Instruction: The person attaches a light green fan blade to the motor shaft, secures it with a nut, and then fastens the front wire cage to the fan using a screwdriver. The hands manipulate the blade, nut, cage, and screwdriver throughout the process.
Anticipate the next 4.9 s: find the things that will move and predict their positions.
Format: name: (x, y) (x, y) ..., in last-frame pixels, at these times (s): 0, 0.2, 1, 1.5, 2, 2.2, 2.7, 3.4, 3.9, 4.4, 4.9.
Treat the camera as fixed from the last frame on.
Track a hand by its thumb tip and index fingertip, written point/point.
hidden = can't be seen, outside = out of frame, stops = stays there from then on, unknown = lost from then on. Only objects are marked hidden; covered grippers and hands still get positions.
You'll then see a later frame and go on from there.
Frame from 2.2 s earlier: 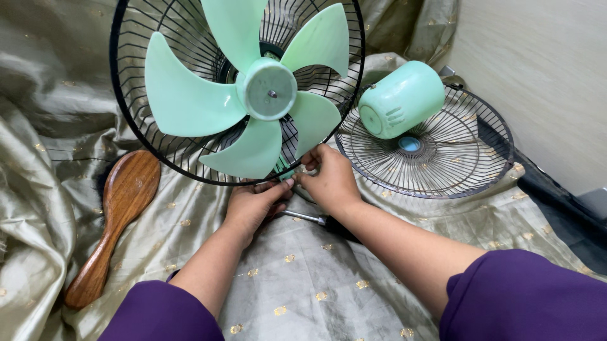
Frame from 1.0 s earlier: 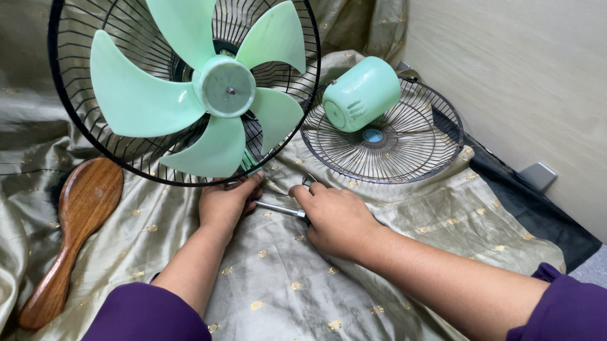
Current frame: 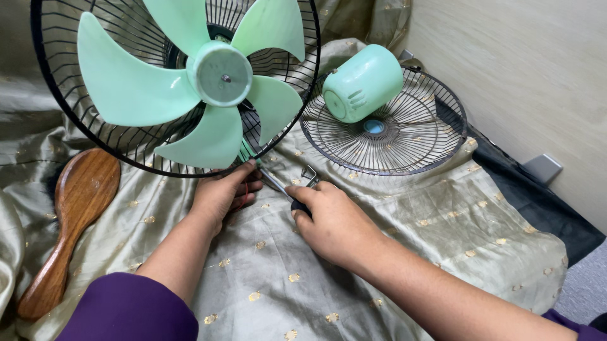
black-handled screwdriver: (298, 206) (298, 207) (294, 205) (299, 211) (299, 215) (308, 220) stops
small screw: hidden hidden hidden hidden hidden hidden (262, 170) (275, 170) hidden hidden hidden
left hand: (252, 163)/(253, 169) (254, 164)/(254, 169) (257, 171)/(252, 173) (258, 171)/(254, 173) (258, 169)/(254, 171) (258, 172)/(257, 173) (258, 180)/(256, 173) (257, 179)/(256, 173) (255, 169)/(255, 171) (247, 159)/(253, 167) (247, 160)/(253, 167)
right hand: (295, 214)/(290, 188) (294, 215)/(289, 188) (292, 209)/(286, 197) (293, 226)/(293, 194) (302, 232)/(294, 204) (295, 190)/(291, 184) (264, 174)/(267, 164) (281, 174)/(285, 168) (312, 190)/(310, 180) (313, 180)/(312, 181) (312, 178)/(312, 177)

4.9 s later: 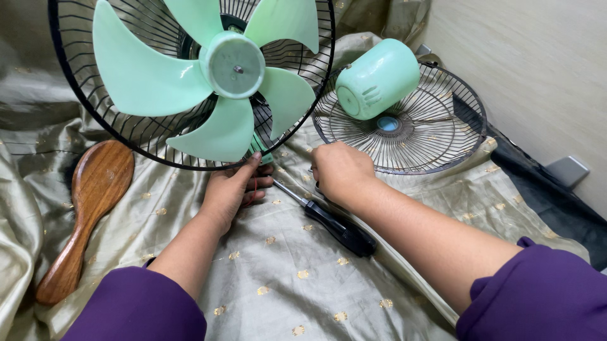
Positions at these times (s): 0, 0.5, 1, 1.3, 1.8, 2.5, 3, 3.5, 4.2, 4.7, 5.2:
fan with green blades and rear cage: (234, 67) (233, 67) (234, 68) (234, 67) (239, 68) (240, 68) (241, 69) (241, 68) (242, 68) stops
small screw: hidden hidden hidden (289, 154) (275, 161) (275, 171) (272, 169) hidden hidden hidden hidden
left hand: (258, 155)/(263, 163) (257, 155)/(262, 162) (261, 162)/(266, 166) (269, 171)/(266, 169) (272, 174)/(268, 169) (271, 174)/(268, 171) (270, 172)/(267, 170) (271, 172)/(268, 170) (267, 172)/(266, 172) stops
right hand: (322, 175)/(322, 173) (326, 178)/(319, 165) (324, 159)/(313, 144) (295, 155)/(293, 153) (277, 160)/(279, 158) (273, 173)/(278, 163) (273, 168)/(276, 162) (279, 162)/(278, 157) (278, 161)/(278, 161) (283, 161)/(277, 165) (277, 162)/(273, 165)

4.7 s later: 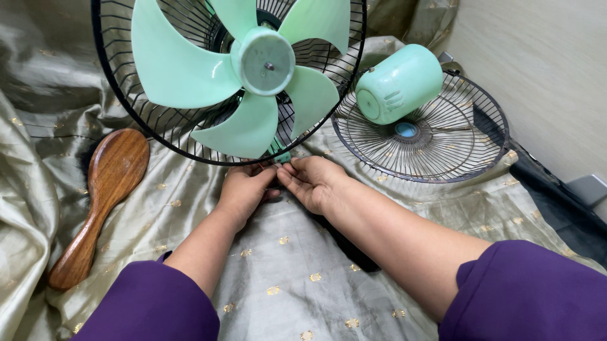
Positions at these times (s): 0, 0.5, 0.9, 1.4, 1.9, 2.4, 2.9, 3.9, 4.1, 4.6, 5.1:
black-handled screwdriver: (338, 235) (338, 235) (338, 235) (338, 235) (338, 235) (338, 235) (317, 209) (344, 237) (342, 228) (334, 212) (333, 211)
fan with green blades and rear cage: (265, 63) (266, 63) (266, 63) (267, 64) (264, 64) (260, 65) (252, 64) (248, 63) (249, 65) (248, 60) (252, 61)
right hand: (294, 159)/(288, 162) (288, 159)/(285, 162) (292, 159)/(288, 162) (287, 154)/(290, 157) (288, 164)/(294, 154) (291, 184)/(292, 155) (302, 226)/(308, 195) (307, 208)/(313, 196) (311, 202)/(312, 199) (309, 218)/(313, 207) (310, 217)/(315, 206)

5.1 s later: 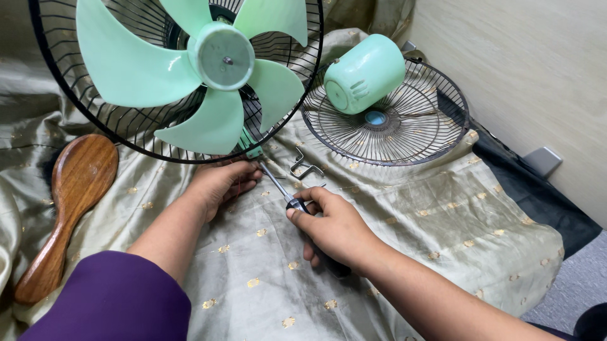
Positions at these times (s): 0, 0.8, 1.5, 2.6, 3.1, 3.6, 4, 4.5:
black-handled screwdriver: (298, 207) (307, 231) (306, 223) (305, 214) (301, 207) (300, 205) (298, 215) (290, 214)
left hand: (255, 166)/(257, 165) (252, 155)/(256, 162) stops
right hand: (289, 213)/(295, 203) (289, 206)/(290, 205) (291, 198)/(296, 208) (280, 182)/(289, 203) (295, 176)/(276, 199) (291, 177)/(278, 199) (272, 185)/(282, 204) (288, 183)/(271, 206)

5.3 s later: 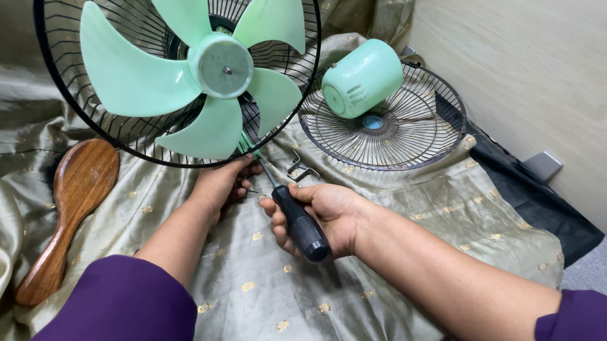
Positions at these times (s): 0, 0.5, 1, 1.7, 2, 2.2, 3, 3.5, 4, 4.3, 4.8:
black-handled screwdriver: (292, 210) (293, 202) (304, 218) (309, 219) (305, 188) (308, 204) (309, 189) (303, 206) (303, 196) (302, 191) (305, 202)
right hand: (289, 183)/(263, 204) (282, 173)/(278, 195) (280, 200)/(278, 192) (292, 192)/(300, 195) (299, 171)/(293, 188) (286, 195)/(293, 187) (300, 196)/(314, 176) (301, 182)/(279, 204) (296, 211)/(307, 186) (295, 199)/(308, 182) (302, 216)/(307, 189)

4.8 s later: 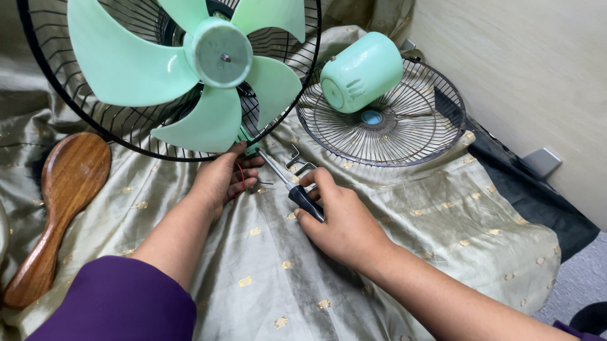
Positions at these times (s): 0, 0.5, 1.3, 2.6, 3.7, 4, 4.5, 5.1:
black-handled screwdriver: (303, 199) (304, 203) (306, 201) (295, 202) (296, 195) (293, 193) (298, 198) (289, 193)
left hand: (242, 143)/(250, 151) (242, 143)/(251, 149) (240, 141)/(253, 151) (242, 141)/(256, 153) (242, 140)/(259, 163) (241, 142)/(255, 155) stops
right hand: (299, 213)/(304, 185) (299, 214)/(305, 187) (295, 182)/(295, 194) (298, 165)/(283, 199) (290, 172)/(282, 194) (283, 197)/(299, 188) (289, 177)/(286, 197) (276, 203)/(290, 182)

